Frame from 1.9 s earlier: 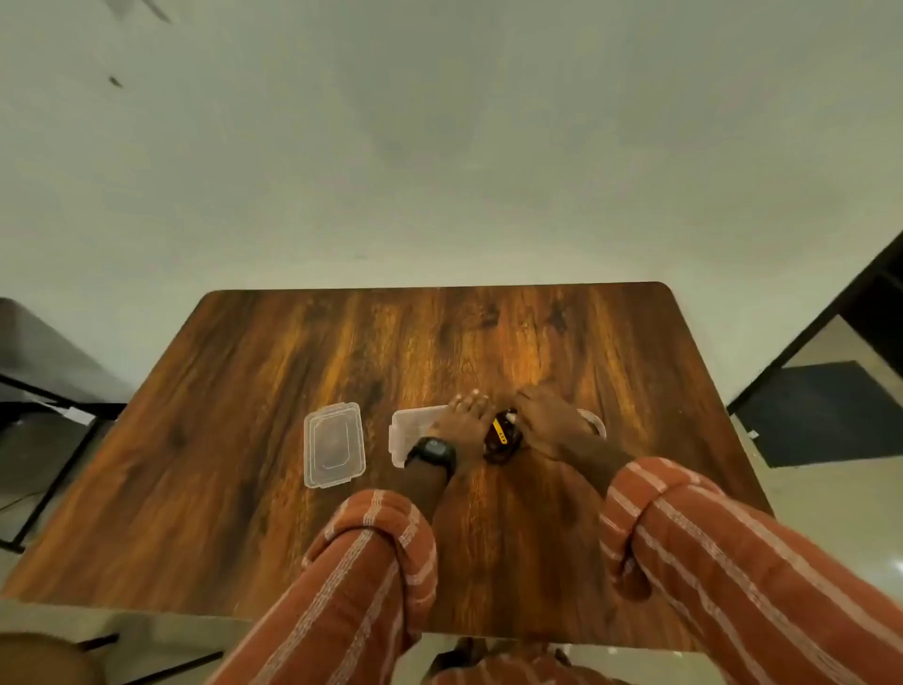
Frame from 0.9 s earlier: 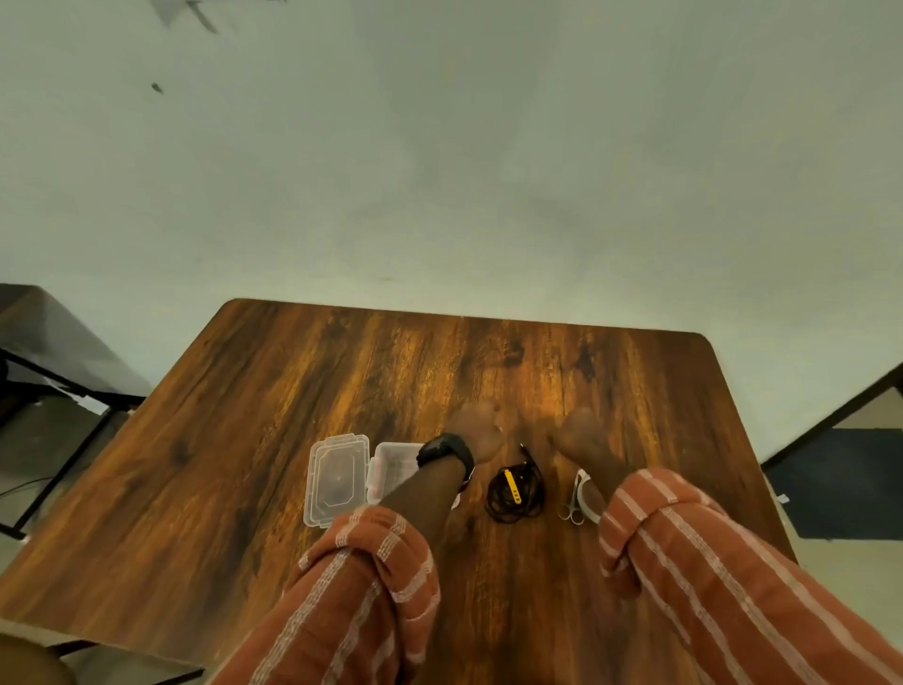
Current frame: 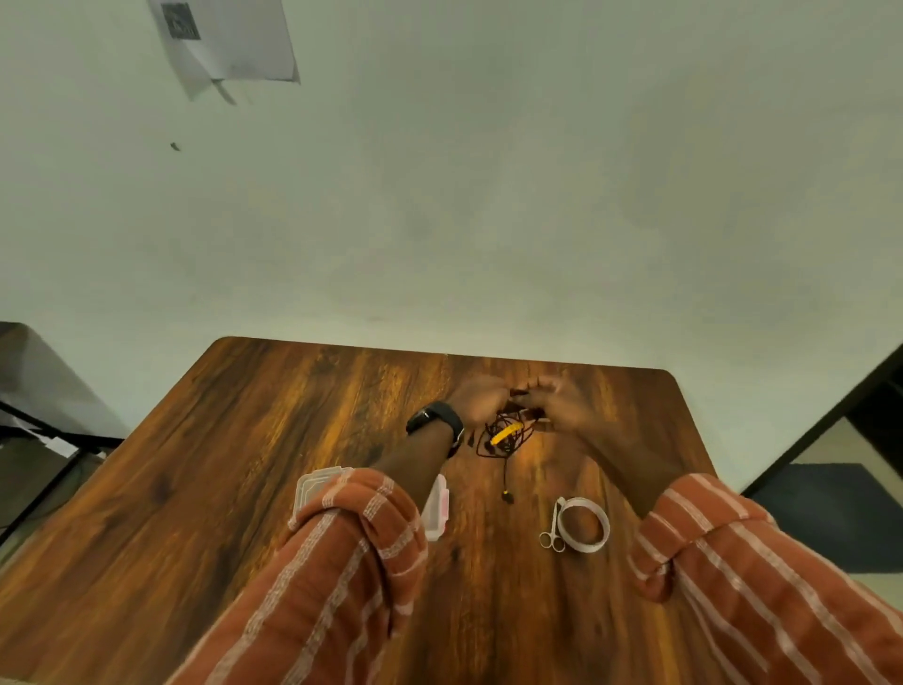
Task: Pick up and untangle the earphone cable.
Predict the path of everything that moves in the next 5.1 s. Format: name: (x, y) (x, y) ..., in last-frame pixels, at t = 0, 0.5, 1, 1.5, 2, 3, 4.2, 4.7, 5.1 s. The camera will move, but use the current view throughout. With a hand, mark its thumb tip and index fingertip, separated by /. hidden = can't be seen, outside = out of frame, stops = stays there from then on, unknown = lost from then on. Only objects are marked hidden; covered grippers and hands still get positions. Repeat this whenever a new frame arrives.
black earphones with yellow tie: (505, 432) (553, 283) (596, 312) (571, 265) (433, 146) (558, 104) (647, 31) (522, 39) outside
left hand: (504, 392)/(510, 393) (515, 222)/(522, 232) (516, 180)/(526, 177) (424, 183)/(431, 175) (392, 135)/(378, 141) (429, 132)/(436, 128) (372, 63)/(387, 75) outside outside
right hand: (519, 399)/(519, 393) (591, 255)/(590, 244) (571, 256)/(577, 265) (618, 200)/(618, 204) (687, 203)/(727, 223) (661, 101)/(664, 129) (827, 38)/(840, 53) (540, 161)/(543, 141) outside

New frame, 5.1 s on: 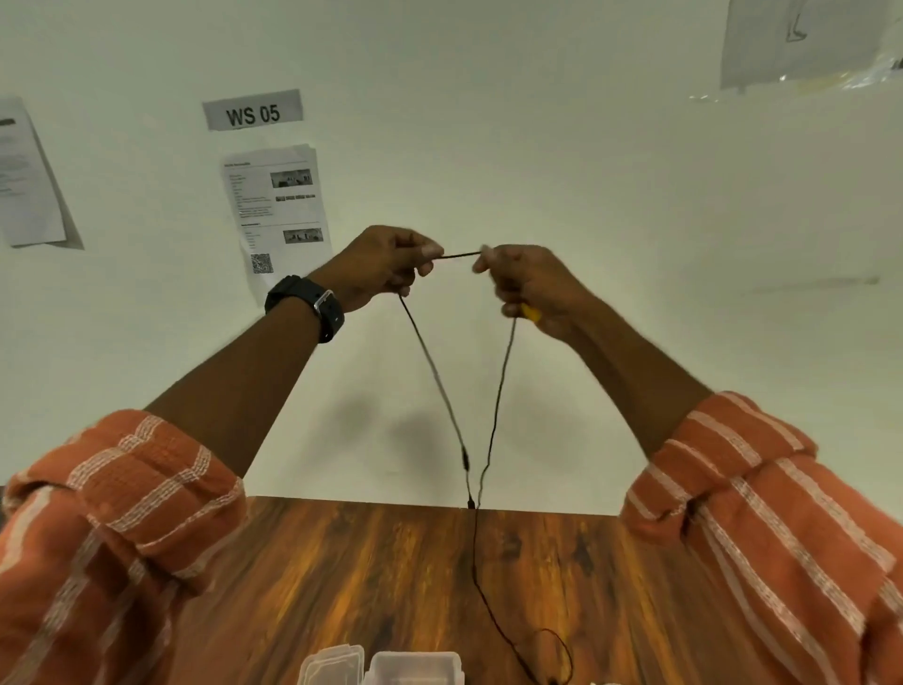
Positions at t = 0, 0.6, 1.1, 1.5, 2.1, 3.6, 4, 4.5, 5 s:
black earphones with yellow tie: (487, 268) (595, 237) (418, 478) (493, 445) (505, 533) (542, 363) (475, 388) (505, 381) (465, 429)
left hand: (436, 249)/(440, 257) (375, 396)/(379, 421) (439, 331)/(467, 343) (452, 383)/(465, 403) (488, 363)/(503, 359) (461, 310)/(512, 318) (445, 223)/(451, 205) (488, 385)/(530, 385) (441, 328)/(458, 323)
right hand: (480, 251)/(474, 272) (618, 215)/(601, 225) (449, 346)/(426, 364) (496, 368)/(477, 378) (509, 415)/(495, 426) (534, 264)/(521, 267) (481, 384)/(456, 402) (518, 331)/(505, 350) (491, 471)/(474, 477)

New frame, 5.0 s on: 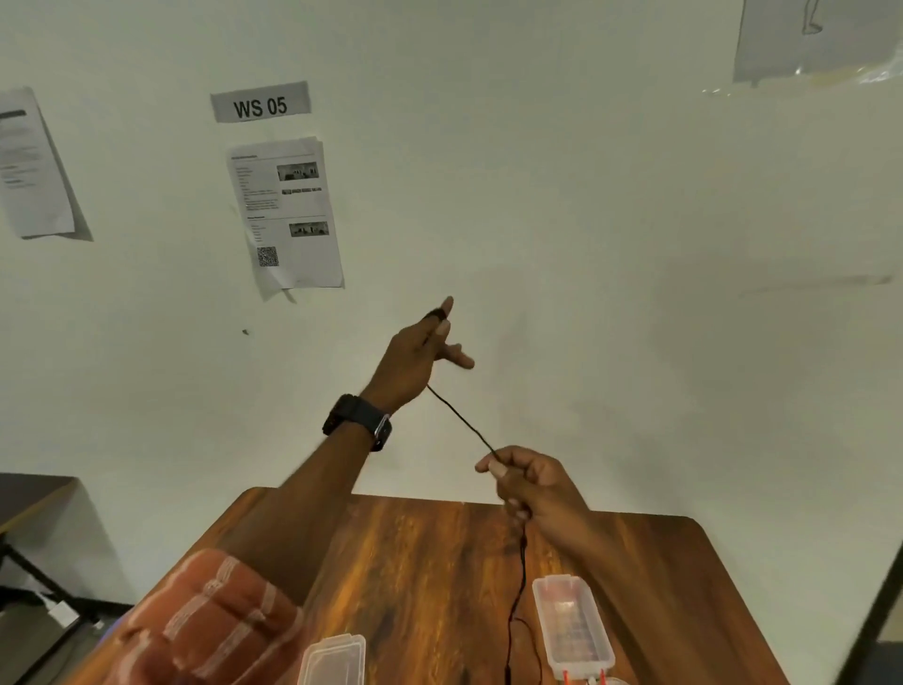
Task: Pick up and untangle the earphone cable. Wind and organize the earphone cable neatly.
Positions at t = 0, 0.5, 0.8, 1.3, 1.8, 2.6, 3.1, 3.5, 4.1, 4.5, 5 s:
black earphones with yellow tie: (468, 424) (493, 435) (449, 388) (487, 462) (462, 418) (486, 490) (483, 613) outside outside outside outside
left hand: (446, 322)/(463, 318) (482, 406)/(530, 404) (429, 321)/(441, 306) (490, 433)/(533, 451) (454, 353)/(467, 344) (467, 467)/(506, 456) (464, 595)/(480, 613) outside outside outside outside/(488, 680)
right hand: (493, 465)/(477, 471) (510, 378)/(502, 397) (480, 467)/(465, 472) (515, 401)/(508, 418) (487, 498)/(478, 507) (492, 481)/(482, 503) (504, 612)/(508, 631) outside outside outside outside

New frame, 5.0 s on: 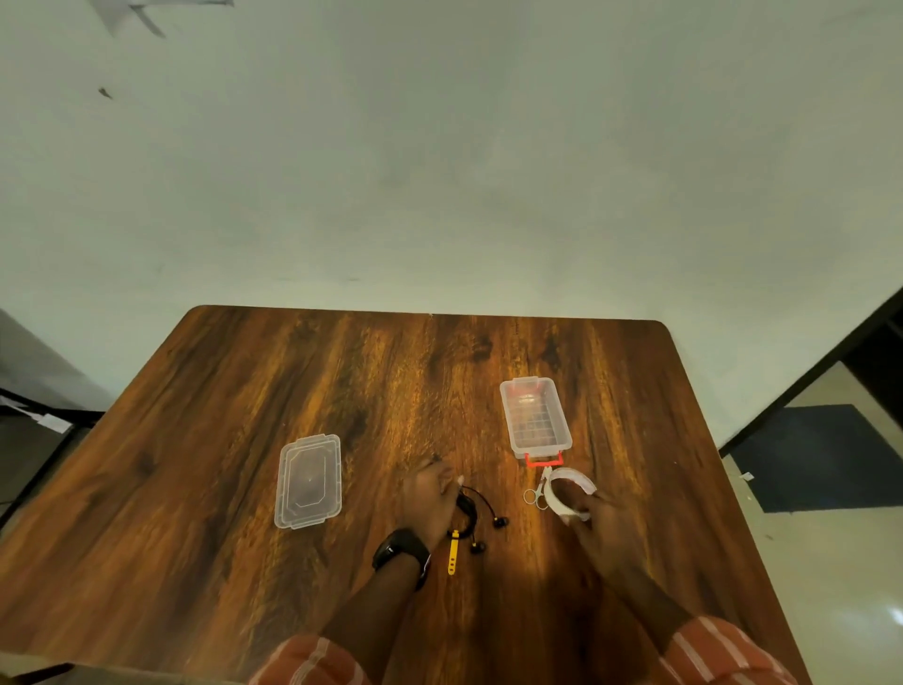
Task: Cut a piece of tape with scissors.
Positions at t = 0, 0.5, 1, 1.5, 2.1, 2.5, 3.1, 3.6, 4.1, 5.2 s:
roll of white tape: (570, 493) (489, 405) (458, 374) (467, 407) (467, 415) (484, 413) (465, 439) (472, 447) (468, 452) (470, 407)
small metal scissors: (536, 491) (536, 491) (536, 491) (536, 491) (555, 516) (567, 526) (587, 514) (549, 534) (550, 546) (574, 365)
left hand: (460, 478)/(456, 466) (464, 396)/(466, 371) (412, 322)/(414, 321) (431, 341)/(425, 345) (433, 351)/(427, 352) (452, 346)/(444, 344) (437, 366)/(432, 366) (445, 375)/(437, 368) (438, 375)/(433, 376) (450, 325)/(441, 322)
right hand: (567, 520)/(565, 501) (484, 441)/(494, 431) (457, 381)/(458, 377) (528, 416)/(528, 412) (550, 539)/(551, 513) (556, 548)/(554, 535) (558, 535)/(548, 503) (551, 539)/(545, 509) (545, 548)/(539, 511) (568, 377)/(564, 385)

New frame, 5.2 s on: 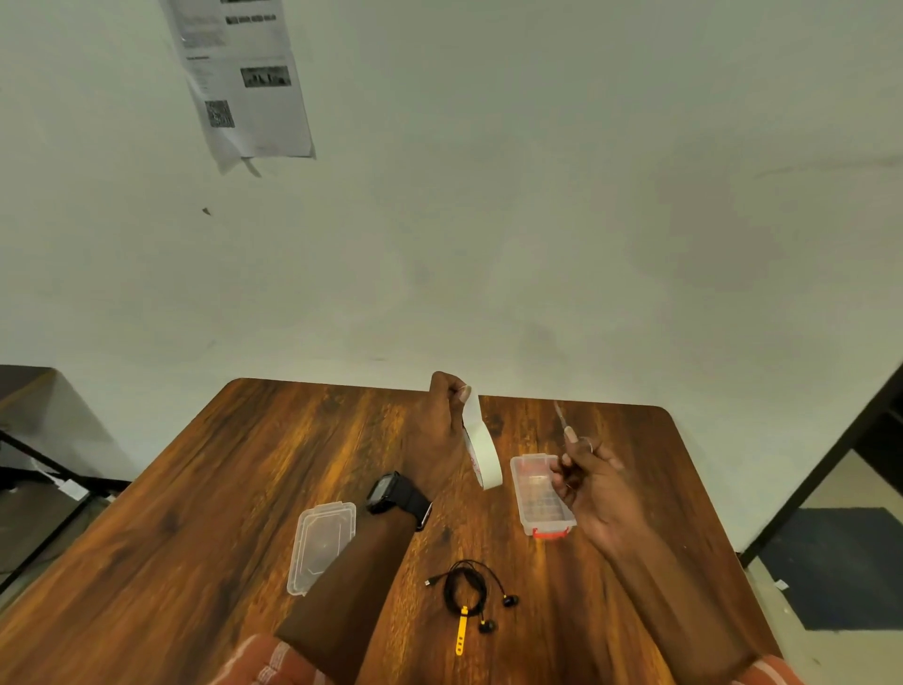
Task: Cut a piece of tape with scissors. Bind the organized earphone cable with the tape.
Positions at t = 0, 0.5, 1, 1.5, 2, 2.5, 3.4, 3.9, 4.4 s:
roll of white tape: (483, 455) (484, 448) (477, 440) (483, 439) (487, 437) (493, 464) (586, 627) (597, 621) (597, 621)
small metal scissors: (571, 431) (547, 411) (536, 399) (519, 400) (519, 401) (508, 447) (579, 586) (583, 578) (587, 567)
small piece of white tape: hidden hidden hidden hidden hidden (474, 410) (437, 527) (469, 554) (478, 520)
left hand: (467, 392)/(460, 390) (470, 380)/(466, 381) (463, 376)/(459, 373) (481, 383)/(473, 372) (473, 376)/(467, 365) (453, 405)/(452, 406) (428, 524)/(431, 518) (454, 559)/(467, 551) (479, 518)/(478, 513)
right hand: (567, 442)/(564, 448) (551, 433)/(535, 414) (544, 412)/(526, 396) (522, 417)/(514, 404) (530, 414)/(516, 410) (489, 470)/(489, 457) (575, 600)/(584, 605) unknown

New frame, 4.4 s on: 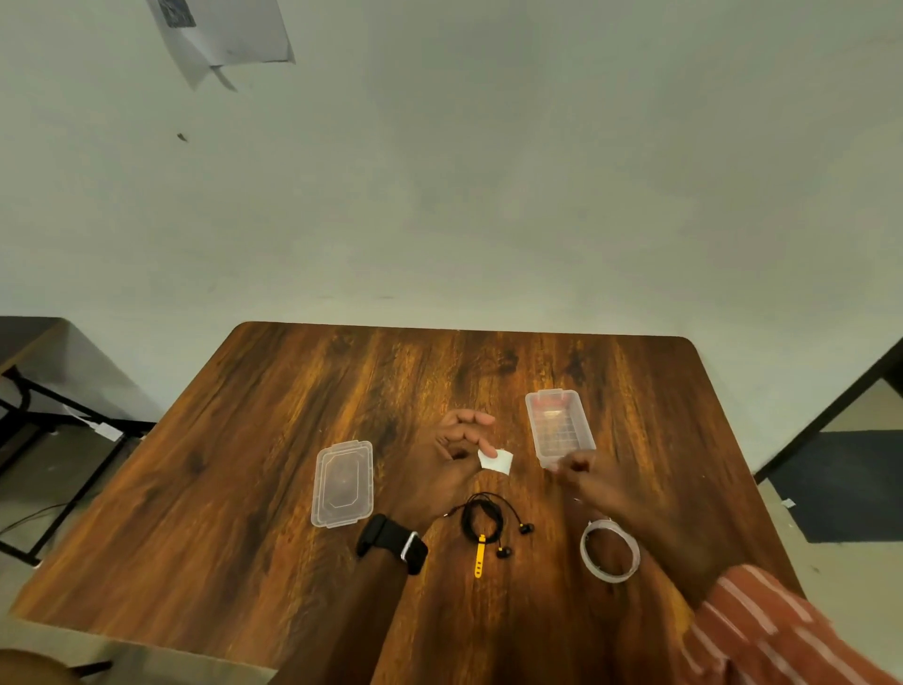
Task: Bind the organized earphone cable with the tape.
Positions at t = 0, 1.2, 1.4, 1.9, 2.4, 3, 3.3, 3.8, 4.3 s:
black earphones with yellow tie: (483, 523) (488, 528) (488, 523) (488, 512) (481, 522) (502, 505) (499, 474) stops
small piece of white tape: (495, 460) (574, 556) (562, 548) (557, 494) (564, 529) (551, 459) (531, 457) (489, 454) (491, 458)
left hand: (497, 459)/(495, 453) (471, 505)/(480, 486) (477, 497)/(483, 484) (484, 491)/(482, 491) (479, 509)/(477, 499) (502, 485)/(509, 494) (505, 451)/(509, 437) (495, 458)/(498, 439) (505, 468)/(506, 438)
right hand: (547, 469)/(548, 479) (571, 561)/(575, 564) (562, 553)/(562, 558) (558, 497)/(558, 492) (569, 533)/(569, 529) (551, 464)/(550, 469) (501, 465)/(493, 459) stops

